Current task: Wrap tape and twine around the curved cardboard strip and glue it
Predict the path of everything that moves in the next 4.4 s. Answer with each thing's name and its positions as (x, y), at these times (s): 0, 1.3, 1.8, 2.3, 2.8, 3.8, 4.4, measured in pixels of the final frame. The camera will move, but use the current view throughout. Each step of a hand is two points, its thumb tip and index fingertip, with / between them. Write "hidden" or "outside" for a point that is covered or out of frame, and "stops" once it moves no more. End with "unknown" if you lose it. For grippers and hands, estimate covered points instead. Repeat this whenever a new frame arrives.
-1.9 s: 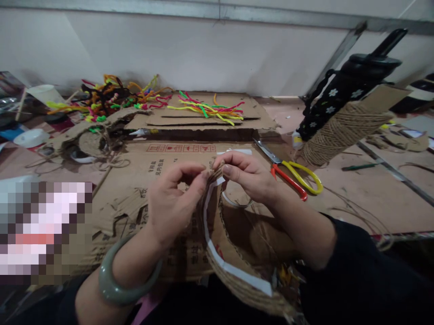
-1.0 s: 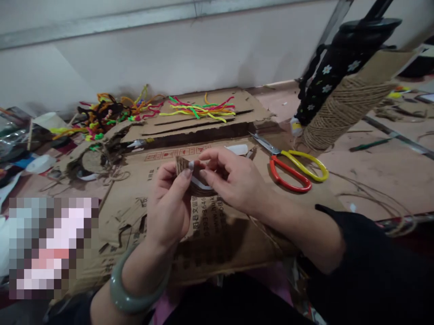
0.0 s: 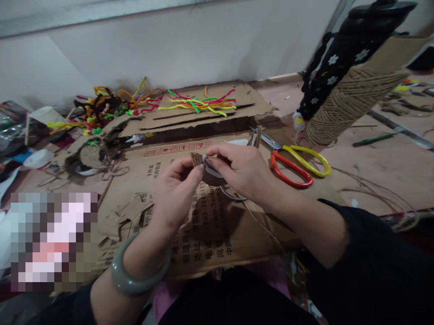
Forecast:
curved cardboard strip with twine and white tape: (217, 181) (216, 178) (215, 178) (214, 177) (216, 176) (215, 193) (215, 194)

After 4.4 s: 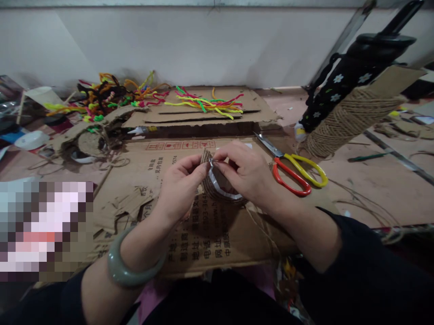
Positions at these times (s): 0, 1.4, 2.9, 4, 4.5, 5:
curved cardboard strip with twine and white tape: (220, 194) (220, 195) (219, 194) (215, 226) stops
left hand: (217, 163)/(214, 159) (217, 161)/(213, 157) (215, 161)/(211, 158) (217, 164)/(204, 158) stops
right hand: (218, 161)/(213, 165) (216, 162)/(210, 162) (216, 163)/(214, 164) (213, 165)/(220, 170) (212, 170)/(221, 171) (212, 171)/(220, 170)

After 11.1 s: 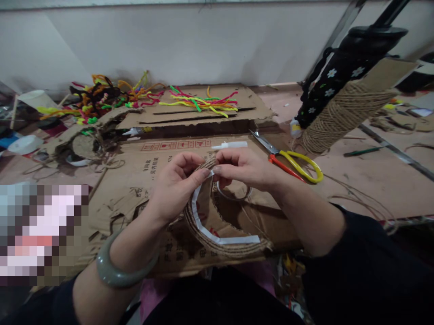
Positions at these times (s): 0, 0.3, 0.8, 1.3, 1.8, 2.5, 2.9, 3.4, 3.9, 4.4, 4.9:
curved cardboard strip with twine and white tape: (202, 232) (200, 226) (201, 232) (200, 230) (199, 225) (199, 224) (199, 224) (204, 242) (185, 211) (187, 222) (188, 227)
left hand: (215, 169)/(202, 165) (215, 169)/(203, 164) (209, 164)/(198, 159) (213, 168)/(201, 160) (211, 168)/(200, 160) (213, 169)/(201, 161) (212, 169)/(201, 161) (215, 168)/(203, 163) (219, 169)/(210, 174) (218, 170)/(216, 177) (216, 172)/(212, 178)
right hand: (209, 174)/(217, 174) (213, 171)/(218, 174) (207, 171)/(216, 170) (205, 174)/(215, 173) (206, 172)/(215, 172) (209, 173)/(217, 173) (211, 172)/(218, 173) (209, 165)/(207, 157) (210, 169)/(216, 166) stops

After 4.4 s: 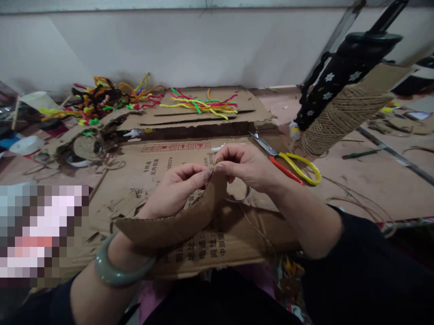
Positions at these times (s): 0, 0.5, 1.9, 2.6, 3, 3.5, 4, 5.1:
curved cardboard strip with twine and white tape: (186, 223) (187, 228) (180, 228) (202, 205) (201, 210) (196, 211) (196, 222) (182, 178)
left hand: (217, 171)/(216, 179) (216, 174)/(211, 179) (219, 170)/(221, 179) (211, 165)/(204, 167) (212, 170)/(204, 172) (208, 167)/(201, 170) (205, 167)/(197, 170) (113, 127)/(146, 140)
right hand: (210, 168)/(217, 168) (211, 171)/(216, 171) (217, 168)/(218, 166) (213, 158)/(218, 165) (212, 163)/(217, 170) (210, 164)/(212, 173) (207, 164)/(212, 172) (217, 144)/(216, 143)

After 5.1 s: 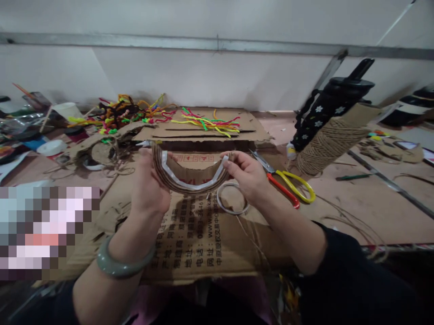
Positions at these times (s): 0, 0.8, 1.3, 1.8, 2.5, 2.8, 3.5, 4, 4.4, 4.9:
curved cardboard strip with twine and white tape: (188, 186) (215, 232) (225, 237) (211, 236) (206, 233) (190, 240) (193, 234) (188, 220) (176, 225) (167, 231)
left hand: (137, 140)/(161, 152) (213, 179)/(207, 183) (216, 184)/(222, 174) (212, 175)/(215, 171) (208, 173)/(214, 171) (214, 177)/(220, 181) (210, 173)/(214, 173) (190, 159)/(195, 160) (175, 154)/(184, 156) (172, 155)/(179, 156)
right hand: (221, 159)/(219, 158) (211, 179)/(199, 174) (210, 176)/(203, 160) (210, 179)/(205, 165) (217, 174)/(214, 167) (216, 181)/(210, 179) (214, 184)/(203, 177) (205, 196)/(194, 182) (197, 207)/(186, 193) (188, 239)/(179, 199)

